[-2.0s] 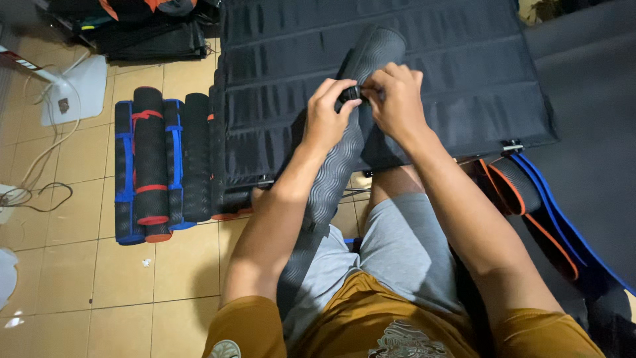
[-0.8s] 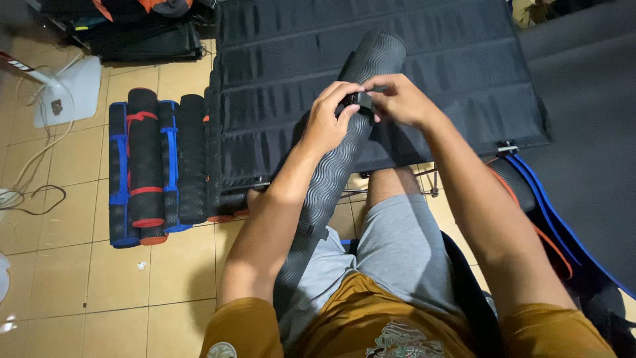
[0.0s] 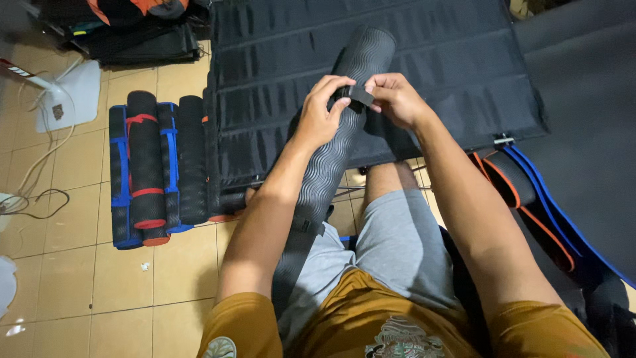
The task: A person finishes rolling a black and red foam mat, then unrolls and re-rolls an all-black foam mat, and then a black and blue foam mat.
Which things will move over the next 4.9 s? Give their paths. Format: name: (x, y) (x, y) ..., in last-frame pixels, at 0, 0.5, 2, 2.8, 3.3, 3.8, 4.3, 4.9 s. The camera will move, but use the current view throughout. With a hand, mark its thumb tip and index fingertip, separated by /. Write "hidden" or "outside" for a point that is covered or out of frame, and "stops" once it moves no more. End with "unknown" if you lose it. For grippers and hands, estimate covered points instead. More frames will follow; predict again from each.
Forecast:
all-black foam mat with straps: (326, 165) (325, 164) (340, 98) (340, 103) (351, 103) stops
left hand: (349, 97)/(357, 82) (342, 92)/(349, 78) (343, 150)/(350, 129) (333, 143)/(338, 130) (348, 147)/(349, 132) (336, 146)/(339, 133) (326, 144)/(329, 132) (321, 142)/(322, 127)
right hand: (363, 89)/(366, 95) (362, 87)/(363, 92) (351, 137)/(354, 126) (351, 125)/(347, 129) (357, 134)/(357, 136) (351, 138)/(354, 142) (356, 136)/(359, 139) (369, 133)/(371, 133)

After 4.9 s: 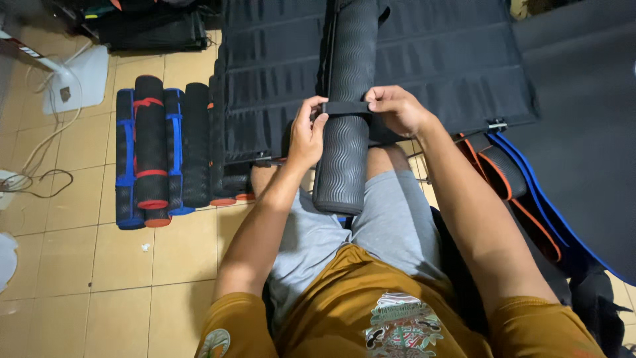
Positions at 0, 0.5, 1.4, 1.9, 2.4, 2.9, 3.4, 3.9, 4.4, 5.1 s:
all-black foam mat with straps: (351, 76) (352, 72) (332, 107) (340, 113) (336, 113) (337, 109) (347, 113) stops
left hand: (324, 111)/(326, 98) (322, 89)/(324, 89) (315, 151)/(306, 96) (319, 156)/(312, 101) (318, 156)/(310, 100) (311, 149)/(312, 94) (299, 124)/(279, 99) (298, 115)/(287, 116) (292, 114)/(284, 111) (291, 114)/(284, 115)
right hand: (369, 107)/(371, 107) (367, 98)/(376, 87) (384, 66)/(394, 44) (395, 71)/(400, 65) (391, 69)/(399, 67) (383, 93)/(402, 43) (374, 134)/(374, 83) (374, 132)/(375, 81) stops

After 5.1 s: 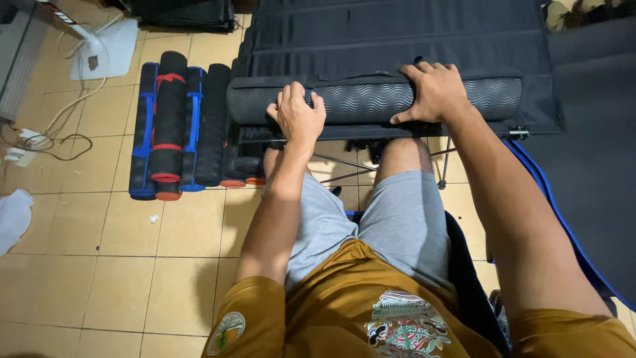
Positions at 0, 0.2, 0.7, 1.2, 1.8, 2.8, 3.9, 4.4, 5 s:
all-black foam mat with straps: (372, 99) (373, 101) (372, 101) (372, 98) (365, 53) (371, 67) (347, 76) (371, 25) (373, 48)
left hand: (313, 97)/(306, 97) (312, 101)/(304, 94) (314, 111)/(302, 98) (302, 134)/(307, 73) (351, 107)/(313, 80) (302, 87)/(305, 88) (270, 109)/(280, 59) (368, 69)/(353, 62) (386, 84)/(348, 53)
right hand: (392, 126)/(400, 68) (393, 127)/(400, 68) (393, 125)/(400, 73) (394, 121)/(404, 70) (391, 87)/(390, 77) (397, 101)/(400, 102) (405, 95)/(395, 41) (372, 54)/(411, 55) (411, 73)/(420, 67)

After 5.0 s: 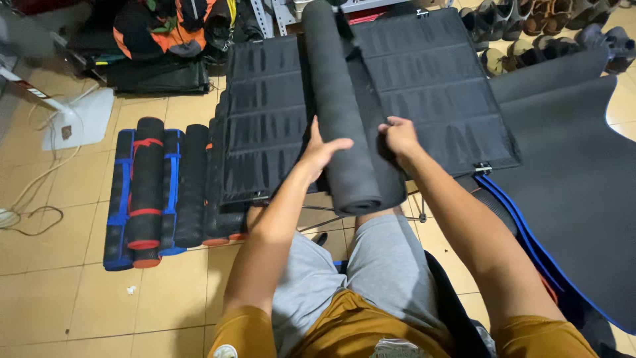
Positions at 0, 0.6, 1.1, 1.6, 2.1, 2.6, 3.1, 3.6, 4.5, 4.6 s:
all-black foam mat with straps: (343, 109) (375, 107) (386, 106) (443, 101) (439, 98) (418, 103) (427, 99) (433, 94) (424, 92) (434, 93)
left hand: (359, 143)/(320, 116) (358, 139)/(344, 104) (349, 136)/(312, 109) (409, 117)/(378, 94) (393, 126)/(415, 95) (385, 117)/(372, 90) (393, 114)/(362, 76) (370, 108)/(344, 80) (397, 113)/(391, 98) (407, 120)/(382, 94)
right hand: (380, 126)/(387, 120) (424, 91)/(421, 86) (458, 100)/(461, 89) (451, 110)/(458, 87) (447, 93)/(489, 75) (456, 78)/(475, 75) (473, 113)/(504, 105) (513, 131)/(507, 142) (470, 91)/(499, 89) (473, 96)/(495, 88)

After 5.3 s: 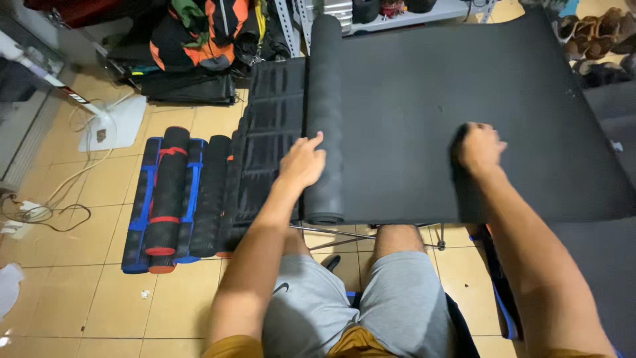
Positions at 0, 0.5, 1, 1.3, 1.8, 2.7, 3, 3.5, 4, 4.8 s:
all-black foam mat with straps: (442, 127) (459, 120) (426, 120) (423, 117) (449, 116) (412, 116) (406, 116) (439, 124) (432, 137) (442, 121)
left hand: (319, 150)/(322, 137) (351, 140)/(335, 128) (297, 157)/(262, 119) (285, 153)/(253, 128) (344, 127)/(331, 120) (300, 149)/(275, 111) (278, 147)/(245, 123) (277, 156)/(243, 127) (287, 155)/(256, 124) (280, 159)/(247, 126)
right hand: (469, 132)/(467, 126) (404, 160)/(410, 135) (407, 159)/(413, 134) (408, 161)/(413, 134) (393, 146)/(409, 122) (398, 148)/(409, 124) (398, 149)/(410, 125) (524, 140)/(577, 140) (531, 132)/(549, 133) (476, 53)/(510, 38)

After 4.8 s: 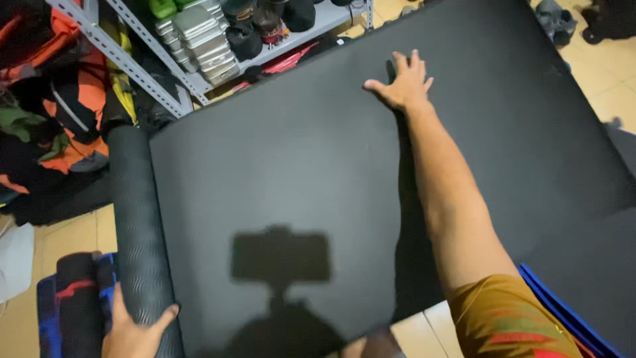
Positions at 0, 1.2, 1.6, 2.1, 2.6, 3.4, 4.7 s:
all-black foam mat with straps: (358, 179) (364, 197) (356, 204) (303, 215) (298, 218) (313, 208) (299, 210)
left hand: (177, 309)/(114, 284) (245, 264)/(226, 240) (257, 266)/(261, 226) (180, 284)/(125, 288) (164, 309)/(113, 282) (218, 282)/(173, 249) (177, 297)/(148, 272)
right hand: (364, 84)/(395, 53) (285, 245)/(285, 205) (286, 250)/(284, 214) (285, 252)/(285, 215) (285, 251)/(285, 215) (279, 258)/(282, 218) (265, 260)/(262, 220)

